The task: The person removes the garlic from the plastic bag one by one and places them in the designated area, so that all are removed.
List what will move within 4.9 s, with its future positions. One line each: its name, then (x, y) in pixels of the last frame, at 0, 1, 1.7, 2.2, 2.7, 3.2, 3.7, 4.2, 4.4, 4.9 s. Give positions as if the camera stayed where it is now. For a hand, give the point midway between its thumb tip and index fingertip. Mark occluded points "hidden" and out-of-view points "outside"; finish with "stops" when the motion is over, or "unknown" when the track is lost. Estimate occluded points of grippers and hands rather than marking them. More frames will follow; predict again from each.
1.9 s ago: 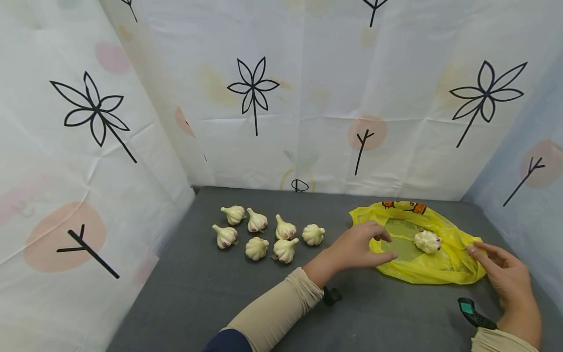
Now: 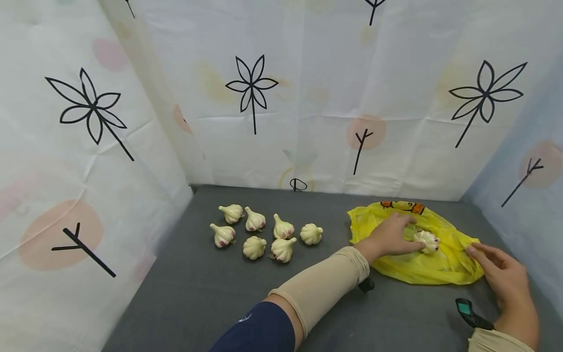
white garlic bulb: (427, 242) (427, 242) (428, 243) (429, 245) (427, 243) (419, 239) (398, 241) (378, 252) (369, 256) (345, 259)
left hand: (423, 235) (432, 241) (433, 245) (431, 245) (430, 243) (420, 241) (399, 242) (377, 253) (369, 256) (346, 261)

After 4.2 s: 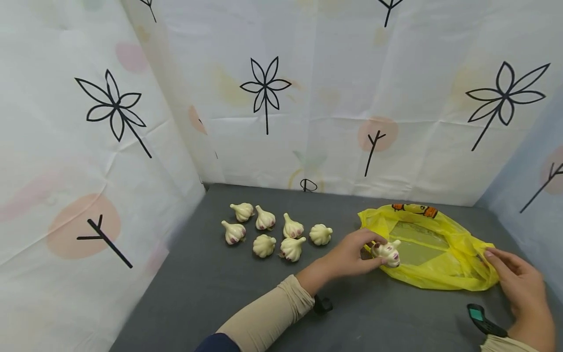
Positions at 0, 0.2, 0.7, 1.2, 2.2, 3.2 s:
white garlic bulb: (387, 254) (379, 257) (354, 259) (344, 260) (340, 257) (339, 261)
left hand: (387, 256) (378, 258) (355, 262) (343, 262) (336, 258) (348, 267)

